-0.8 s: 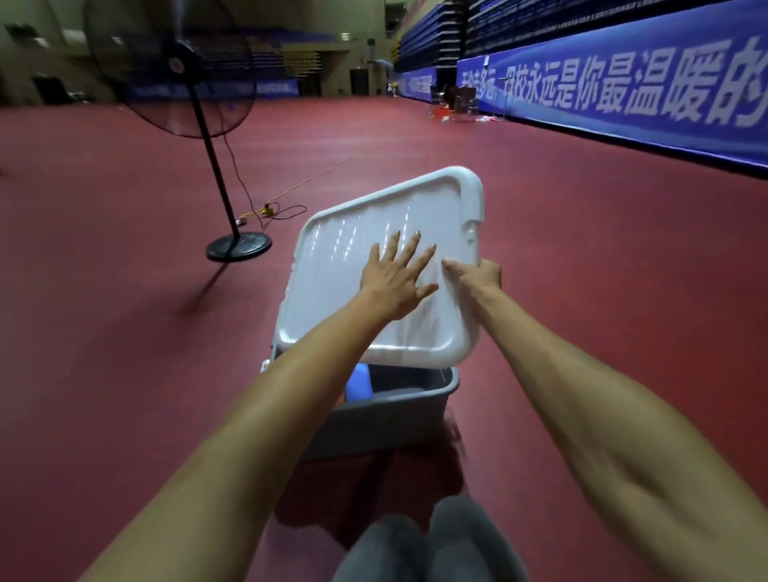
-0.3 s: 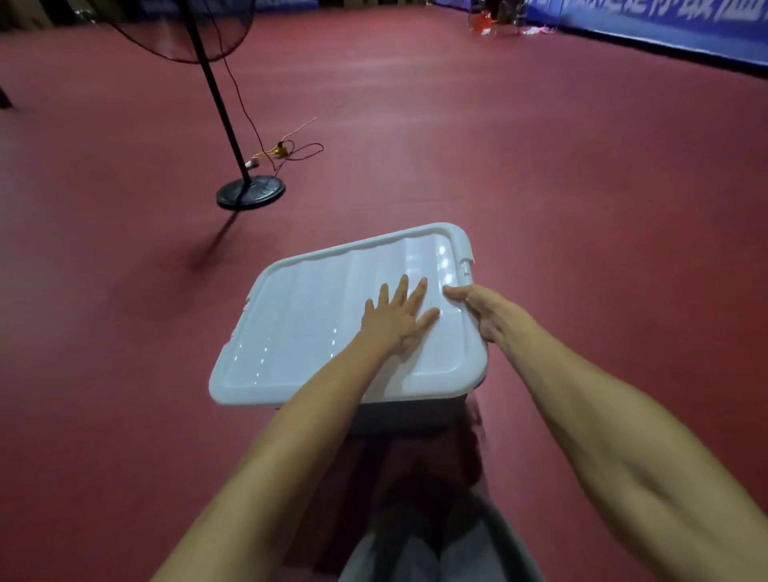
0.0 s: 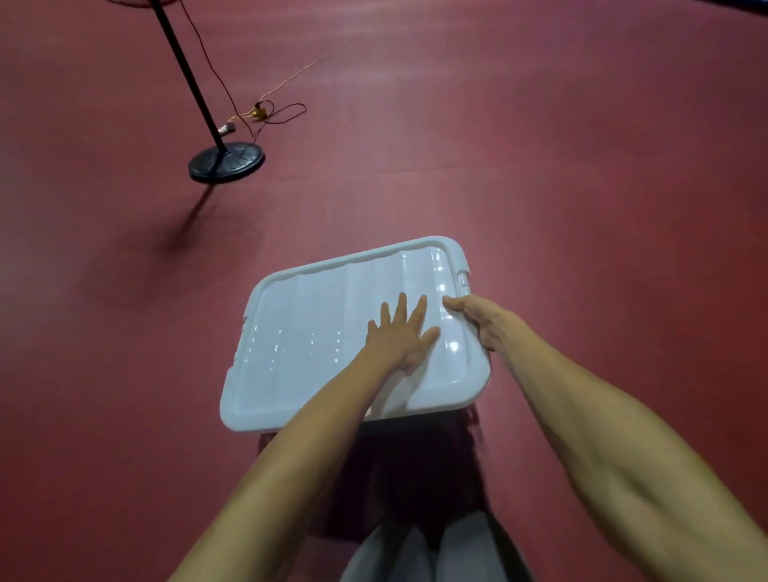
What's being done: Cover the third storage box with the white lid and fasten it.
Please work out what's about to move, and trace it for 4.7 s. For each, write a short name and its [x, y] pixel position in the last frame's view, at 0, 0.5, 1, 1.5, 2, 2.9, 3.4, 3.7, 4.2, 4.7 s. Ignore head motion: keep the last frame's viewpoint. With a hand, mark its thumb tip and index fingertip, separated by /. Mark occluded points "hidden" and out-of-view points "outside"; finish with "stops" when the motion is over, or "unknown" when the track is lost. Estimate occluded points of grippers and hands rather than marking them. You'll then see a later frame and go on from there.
left hand: [436, 327]/[421, 297] [438, 329]/[426, 301] [443, 351]/[430, 317] [448, 355]/[433, 320] [447, 355]/[432, 319] [390, 352]/[374, 323] [250, 371]/[219, 367] [250, 347]/[254, 375] [251, 348]/[241, 351] [259, 340]/[247, 348]
right hand: [437, 307]/[441, 317] [455, 292]/[469, 312] [458, 313]/[472, 317] [452, 311]/[477, 334] [460, 316]/[476, 306] [390, 339]/[396, 309] [262, 376]/[261, 344] [249, 392]/[255, 348] [258, 397]/[261, 346] [255, 399]/[261, 350]

